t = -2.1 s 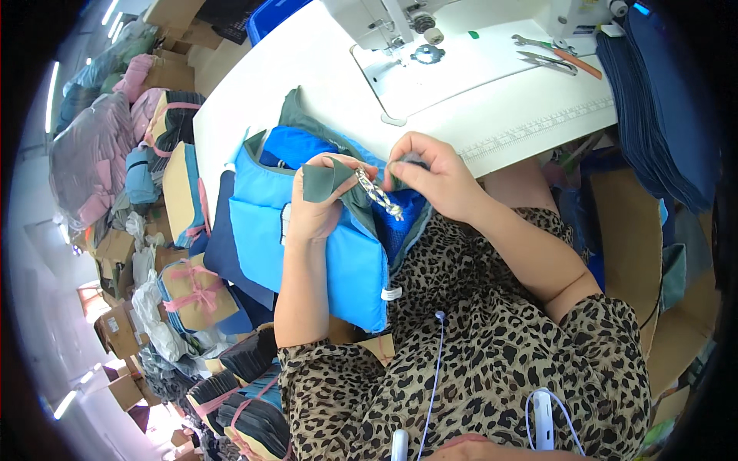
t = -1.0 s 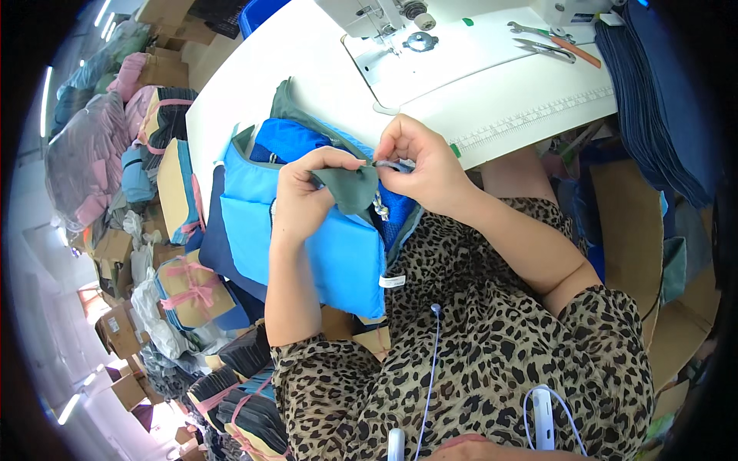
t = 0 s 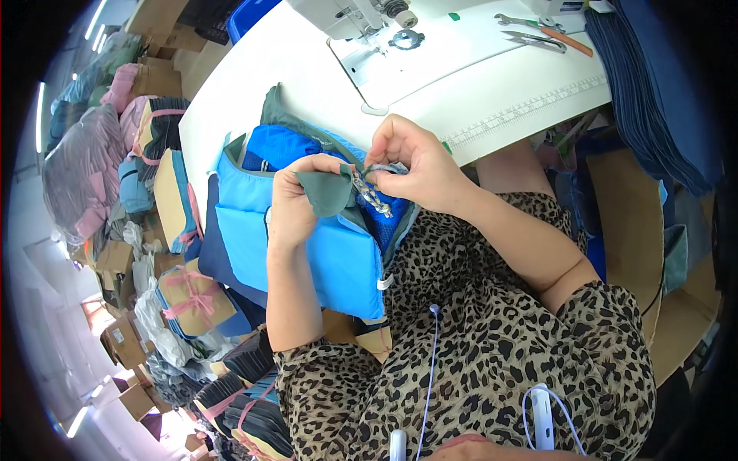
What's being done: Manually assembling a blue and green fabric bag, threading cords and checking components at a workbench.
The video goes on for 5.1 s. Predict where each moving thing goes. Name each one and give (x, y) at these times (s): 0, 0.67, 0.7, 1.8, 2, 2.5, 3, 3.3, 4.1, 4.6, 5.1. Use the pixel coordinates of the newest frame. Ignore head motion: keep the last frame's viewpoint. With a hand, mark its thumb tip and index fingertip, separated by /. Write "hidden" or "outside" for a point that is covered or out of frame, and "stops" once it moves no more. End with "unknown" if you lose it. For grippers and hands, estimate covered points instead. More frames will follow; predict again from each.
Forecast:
left hand: (344, 181)/(342, 170) (346, 194)/(357, 174) (346, 195)/(358, 174) (356, 183)/(352, 172) (355, 182)/(362, 169) (357, 167)/(362, 156) (359, 170)/(362, 158) (361, 172)/(360, 159) (359, 168)/(364, 157) stops
right hand: (375, 179)/(376, 156) (376, 180)/(380, 162) (376, 180)/(380, 162) (382, 178)/(372, 146) (380, 181)/(377, 150) (381, 163)/(383, 142) (383, 173)/(384, 171) (382, 172)/(381, 169) (382, 172)/(379, 169) (384, 168)/(381, 164) (383, 164)/(381, 161)

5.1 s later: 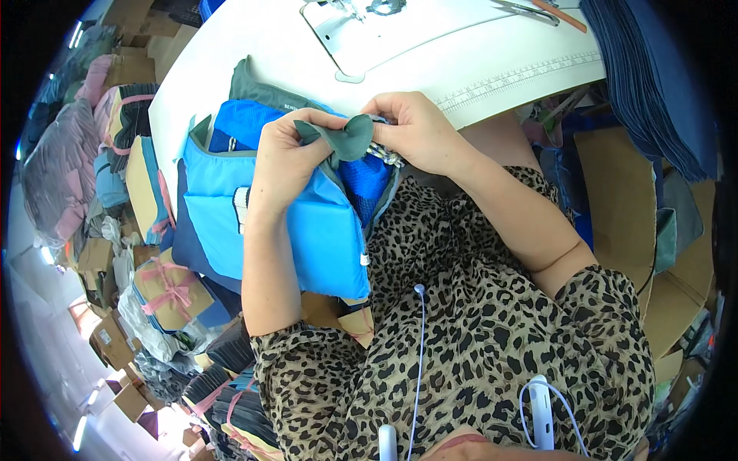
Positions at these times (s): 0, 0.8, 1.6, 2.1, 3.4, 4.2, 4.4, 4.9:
blue and green fabric bag: (286, 188) (284, 187) (278, 187) (279, 187) (270, 188) (275, 187) stops
left hand: (334, 137)/(343, 125) (335, 145)/(355, 129) (348, 138)/(348, 132) (344, 142)/(347, 133) (351, 161)/(347, 138) (346, 148)/(352, 140) (348, 149)/(354, 141) (351, 151)/(352, 135)
right hand: (360, 134)/(358, 131) (358, 127)/(359, 134) (363, 132)/(362, 132) (366, 144)/(368, 125) (375, 146)/(362, 119) stops

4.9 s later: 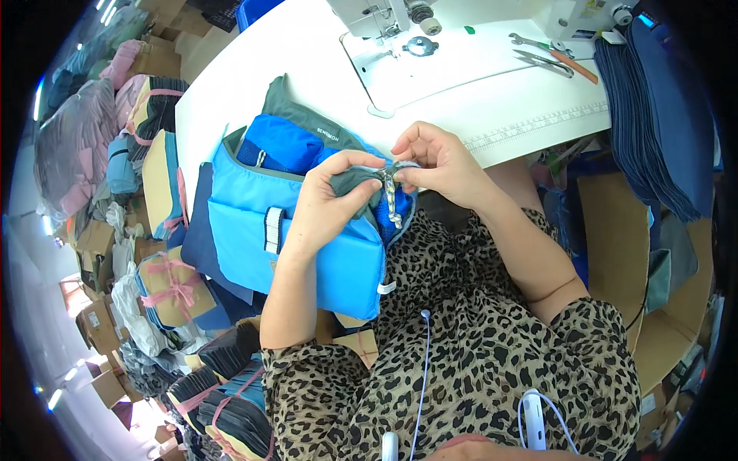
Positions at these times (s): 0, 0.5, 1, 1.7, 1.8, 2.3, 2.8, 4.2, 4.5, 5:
left hand: (379, 181)/(382, 167) (383, 185)/(381, 172) (379, 180)/(382, 175) (371, 182)/(359, 150) (368, 184)/(351, 149) (369, 179)/(332, 132) (367, 199)/(338, 154) (371, 185)/(336, 159) (371, 178)/(342, 150) (368, 179)/(352, 142)
right hand: (400, 175)/(396, 154) (400, 171)/(395, 155) (397, 178)/(400, 164) (389, 171)/(378, 163) (384, 169)/(372, 163) (380, 164)/(371, 159) (381, 198)/(372, 184) (379, 190)/(378, 176) (380, 176)/(373, 166) (383, 170)/(378, 166)

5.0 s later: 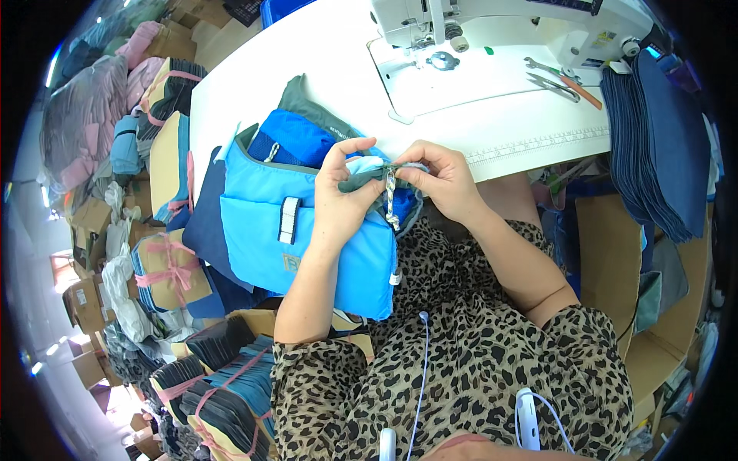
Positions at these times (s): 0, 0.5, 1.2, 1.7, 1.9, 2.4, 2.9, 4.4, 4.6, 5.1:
left hand: (386, 181)/(375, 144) (383, 181)/(381, 156) (383, 180)/(383, 165) (387, 179)/(383, 150) (388, 182)/(382, 155) (387, 185)/(378, 158) (390, 183)/(383, 160) (352, 169)/(355, 161) (336, 159)/(344, 151) (342, 154)/(351, 148)
right hand: (400, 174)/(396, 170) (399, 179)/(396, 173) (397, 176)/(396, 170) (402, 181)/(401, 171) (403, 181)/(407, 171) (407, 180)/(406, 170) (400, 181)/(404, 172) (425, 157)/(421, 151) (410, 162)/(404, 158) (390, 165)/(379, 154)

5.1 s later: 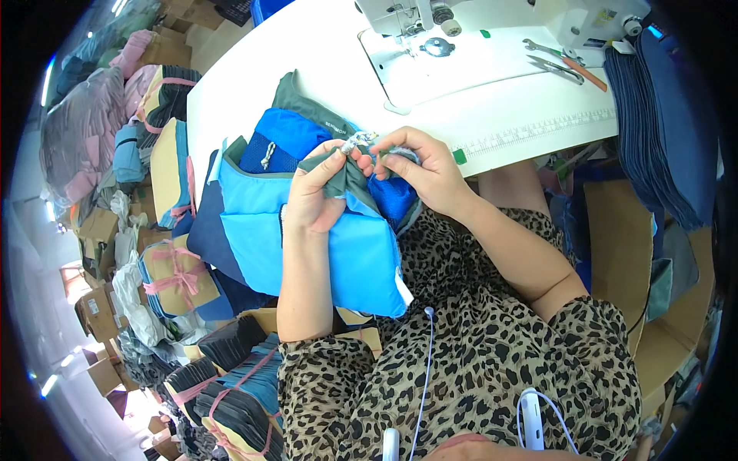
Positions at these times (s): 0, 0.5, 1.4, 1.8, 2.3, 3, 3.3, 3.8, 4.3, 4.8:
left hand: (336, 152)/(346, 145) (340, 151)/(351, 145) (351, 149)/(368, 146) (356, 148)/(370, 145) (364, 147)/(373, 147) (365, 147)/(373, 144) (365, 146)/(374, 143) (372, 150)/(374, 143) (379, 166)/(371, 139) (374, 165)/(356, 138)
right hand: (386, 160)/(374, 149) (387, 159)/(379, 154) (381, 152)/(383, 131) (378, 153)/(382, 129) (381, 151)/(388, 128) (385, 151)/(391, 125) (386, 145)/(394, 128) (389, 156)/(385, 134) (399, 165)/(378, 150) (406, 169)/(379, 152)

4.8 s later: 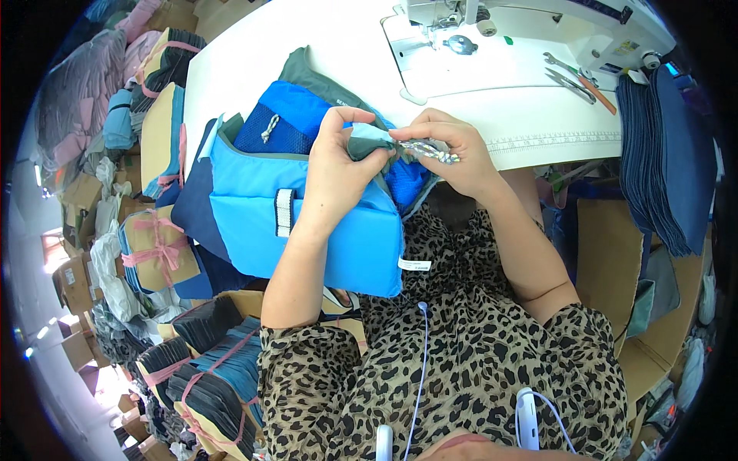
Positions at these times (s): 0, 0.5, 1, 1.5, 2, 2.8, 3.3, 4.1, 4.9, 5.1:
blue and green fabric bag: (314, 183) (314, 182) (316, 182) (318, 181) (322, 180) (318, 184) (324, 182) (327, 179) stops
left hand: (386, 150)/(372, 120) (389, 151)/(370, 121) (392, 156)/(370, 125) (392, 153)/(373, 138) (384, 154)/(374, 129) (387, 159)/(375, 126) (389, 154)/(374, 119) (391, 153)/(371, 123) (395, 152)/(373, 112) (390, 151)/(382, 115)

